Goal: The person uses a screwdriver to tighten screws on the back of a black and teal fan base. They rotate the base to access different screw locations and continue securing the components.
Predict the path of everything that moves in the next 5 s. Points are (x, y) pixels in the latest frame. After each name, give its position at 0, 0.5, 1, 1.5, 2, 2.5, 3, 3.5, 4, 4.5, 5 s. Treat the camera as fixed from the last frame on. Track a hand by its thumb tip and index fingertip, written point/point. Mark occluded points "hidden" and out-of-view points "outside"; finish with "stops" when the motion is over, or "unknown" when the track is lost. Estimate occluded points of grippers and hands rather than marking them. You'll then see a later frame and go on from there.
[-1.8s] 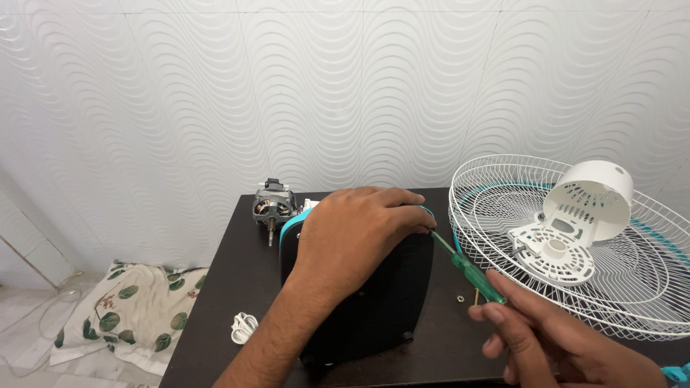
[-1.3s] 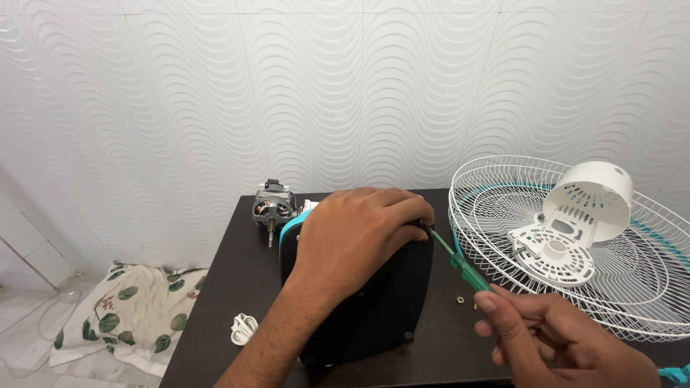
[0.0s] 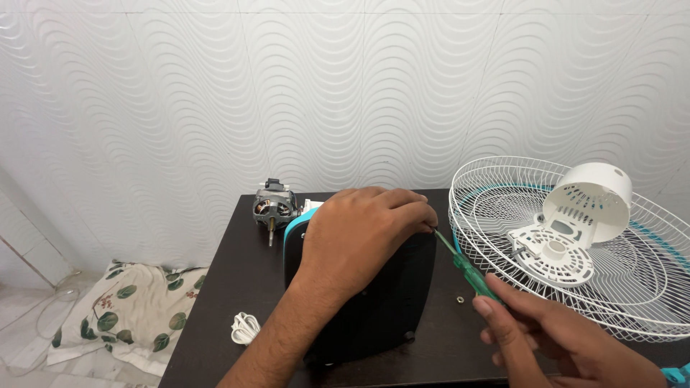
green-handled screwdriver: (469, 272) (469, 268) (474, 271) (475, 271) (477, 262) (479, 254) (472, 265) stops
right hand: (493, 320)/(495, 282) (501, 311)/(507, 306) (504, 326)/(490, 282) (500, 324)/(491, 273) (489, 294)/(495, 260) (492, 270)/(503, 270) (479, 282)/(484, 263) (475, 282)/(479, 263) (492, 263)/(478, 277) (479, 279)/(486, 258) (475, 266)/(483, 264)

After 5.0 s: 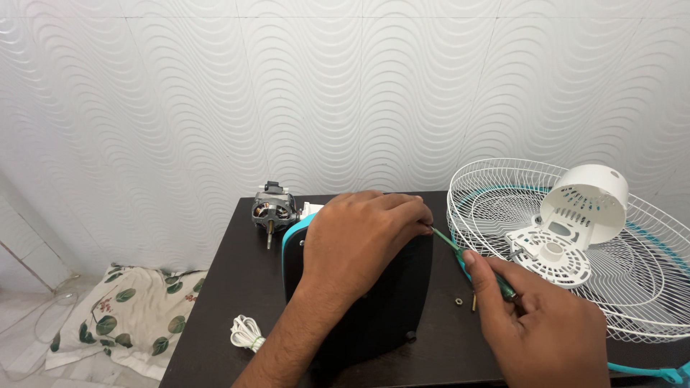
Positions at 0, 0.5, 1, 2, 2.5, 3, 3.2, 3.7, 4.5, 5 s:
right hand: (471, 266)/(480, 264) (475, 274)/(481, 248) (460, 253)/(471, 267) (453, 251)/(467, 248) (460, 260)/(481, 248) (461, 258)/(473, 249) (462, 255)/(470, 247) (452, 247)/(468, 245) (449, 245)/(460, 245) (454, 245)/(457, 248)

